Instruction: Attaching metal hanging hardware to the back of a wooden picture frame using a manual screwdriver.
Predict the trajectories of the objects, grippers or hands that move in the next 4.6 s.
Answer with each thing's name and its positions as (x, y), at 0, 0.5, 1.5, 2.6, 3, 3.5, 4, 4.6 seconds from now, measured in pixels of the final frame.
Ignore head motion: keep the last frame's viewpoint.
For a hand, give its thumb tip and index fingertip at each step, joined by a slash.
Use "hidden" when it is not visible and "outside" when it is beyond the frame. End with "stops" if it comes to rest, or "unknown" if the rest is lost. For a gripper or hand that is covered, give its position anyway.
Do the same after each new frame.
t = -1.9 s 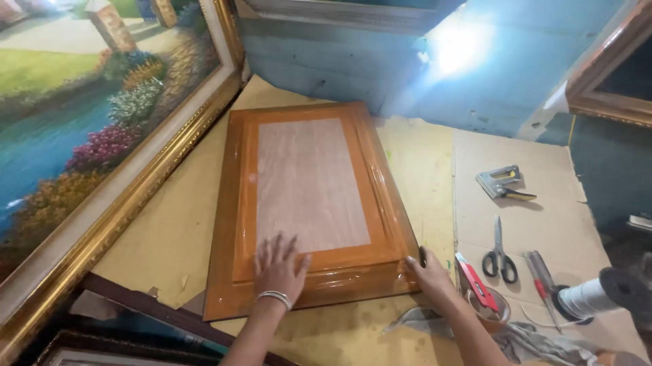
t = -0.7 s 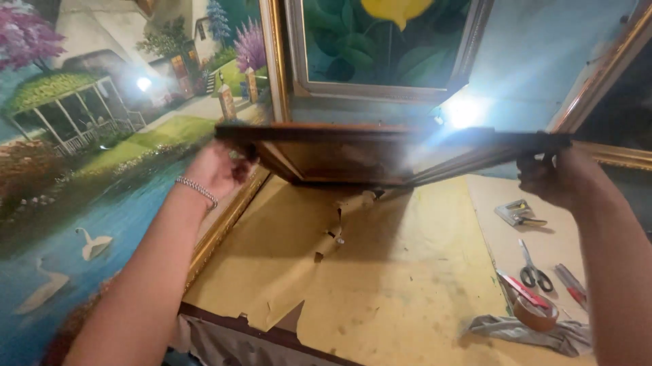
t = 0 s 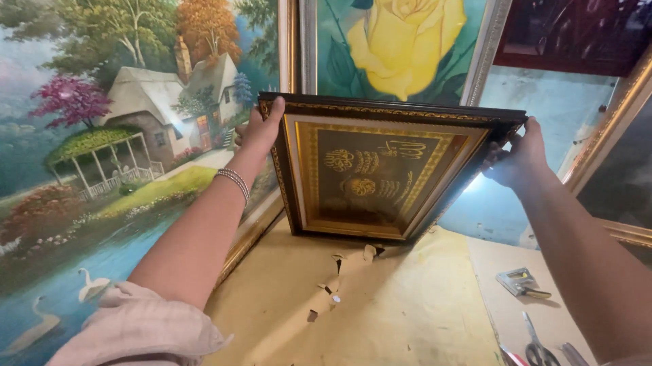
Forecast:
wooden picture frame with taped back: (375, 173) (395, 182) (430, 270) (349, 286) (352, 290) (355, 289) (357, 272) (357, 272)
left hand: (281, 98)/(253, 108) (339, 131)/(316, 128) (350, 291)/(347, 287) (340, 329)/(333, 337) (353, 335)/(348, 357) (384, 322)/(380, 299) (379, 336)/(379, 303) (463, 360)/(456, 333)
right hand: (521, 121)/(507, 134) (445, 117)/(449, 137) (548, 328)/(544, 329) (462, 297)/(470, 308) (460, 300)/(468, 296) (444, 337)/(460, 333) (439, 365)/(465, 364) outside

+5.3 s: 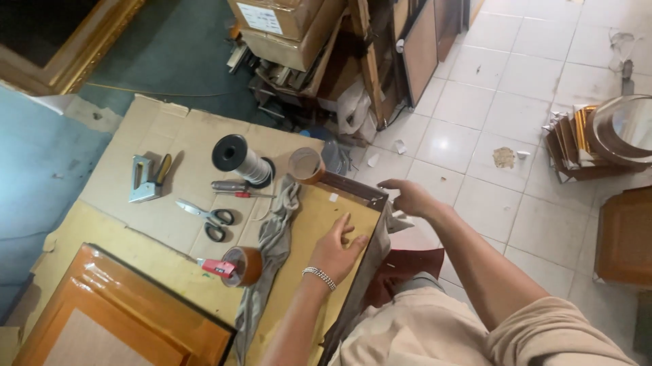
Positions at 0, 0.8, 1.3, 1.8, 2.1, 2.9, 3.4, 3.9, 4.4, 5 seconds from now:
white cloth tote bag of hardware: (396, 219) (402, 206) (413, 155) (347, 171) (263, 242) (275, 282) (266, 285) (277, 261) (269, 272) (269, 281)
left hand: (366, 238)/(347, 215) (387, 230)/(377, 190) (387, 219)/(367, 188) (382, 208)/(380, 206) (235, 297)/(179, 289) (199, 348)/(172, 341) outside outside/(173, 357) (173, 359)/(165, 357) outside
right hand: (394, 204)/(379, 186) (402, 158)/(399, 168) (462, 87)/(468, 94) outside/(387, 71) outside outside/(147, 359) (164, 347)/(186, 355) (272, 222)/(275, 224) (267, 227)/(266, 251) (218, 291)/(231, 310)

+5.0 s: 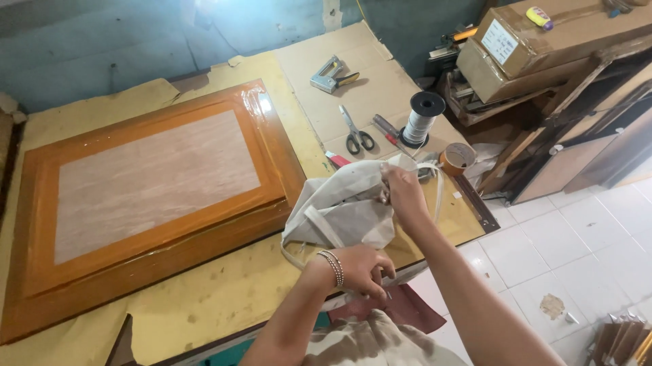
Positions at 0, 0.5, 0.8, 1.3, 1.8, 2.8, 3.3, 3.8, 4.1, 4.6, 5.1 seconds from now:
left hand: (381, 299)/(391, 284) (329, 210)/(325, 195) (324, 237)/(321, 201) (337, 248)/(348, 231) (333, 248)/(339, 234) (311, 240)/(315, 221) (321, 239)/(326, 208) (321, 242)/(320, 237) (327, 227)/(326, 208) (325, 234)/(333, 206) (348, 235)/(337, 245)
right hand: (384, 169)/(384, 187) (378, 244)/(390, 252) (337, 189)/(335, 183) (319, 213)/(345, 193) (318, 204)/(312, 186) (346, 219)/(339, 211) (341, 210)/(333, 202) (362, 215)/(345, 215) (335, 222)/(332, 214) (369, 216)/(367, 204) (373, 230)/(364, 214)

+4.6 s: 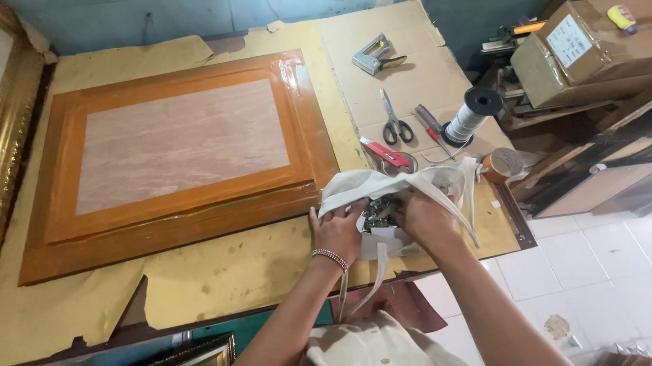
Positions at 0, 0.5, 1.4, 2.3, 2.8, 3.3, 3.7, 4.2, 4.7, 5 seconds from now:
white cloth tote bag of hardware: (385, 208) (390, 213) (386, 214) (391, 212) (391, 213) (394, 215) stops
small metal hanger piece: hidden hidden hidden hidden hidden hidden hidden hidden (363, 224) (380, 223)
left hand: (353, 228)/(365, 200) (378, 234)/(364, 242) (370, 235)/(373, 214) (393, 241)/(388, 239) (394, 251)/(402, 230) (386, 253)/(387, 230) (386, 253)/(385, 232) (386, 231)/(385, 215) (377, 218)/(376, 221) (380, 225)/(376, 224)
right hand: (399, 215)/(398, 203) (403, 231)/(396, 213) (395, 242)/(394, 222) (432, 223)/(420, 212) (424, 240)/(418, 230) (419, 218)/(412, 211) (404, 232)/(400, 222) (407, 216)/(406, 212) (403, 235)/(396, 229) (401, 237)/(395, 226)

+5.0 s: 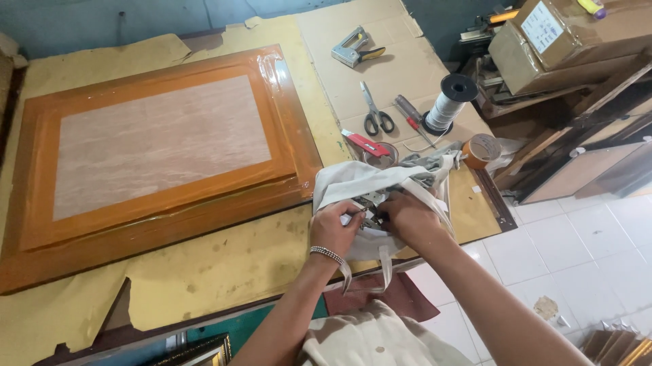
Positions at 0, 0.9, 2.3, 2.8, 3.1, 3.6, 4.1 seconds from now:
small metal hanger piece: (362, 211) (366, 209) (366, 206) (366, 199) hidden hidden hidden
left hand: (362, 214)/(358, 213) (367, 213)/(361, 212) (367, 207)/(369, 203) (362, 201)/(365, 198) (370, 220)/(366, 219) (369, 234)/(363, 238) (369, 234)/(359, 242)
right hand: (384, 225)/(378, 214) (393, 192)/(397, 187) (391, 203)/(394, 199) (380, 202)/(386, 202) (397, 224)/(391, 220) (397, 210)/(387, 204) (389, 210)/(384, 210)

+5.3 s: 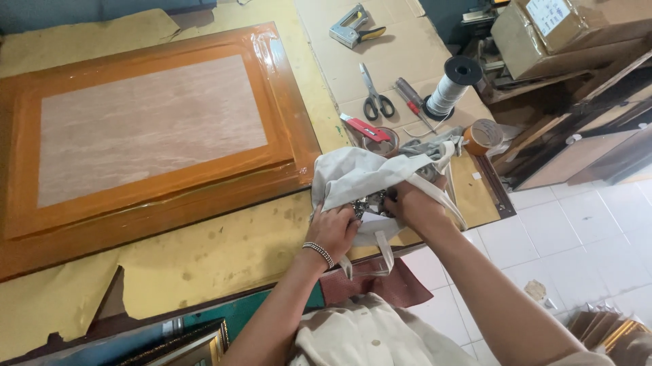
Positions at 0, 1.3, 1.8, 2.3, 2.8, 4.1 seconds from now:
left hand: (363, 222)/(353, 223) (364, 221)/(353, 226) (364, 224)/(357, 222) (362, 235)/(358, 231) (353, 234)/(347, 232) (355, 231)/(347, 229)
right hand: (383, 201)/(394, 187) (386, 187)/(399, 184) (385, 183)/(400, 178) (392, 198)/(389, 193) (373, 208)/(368, 204) (376, 195)/(385, 198)

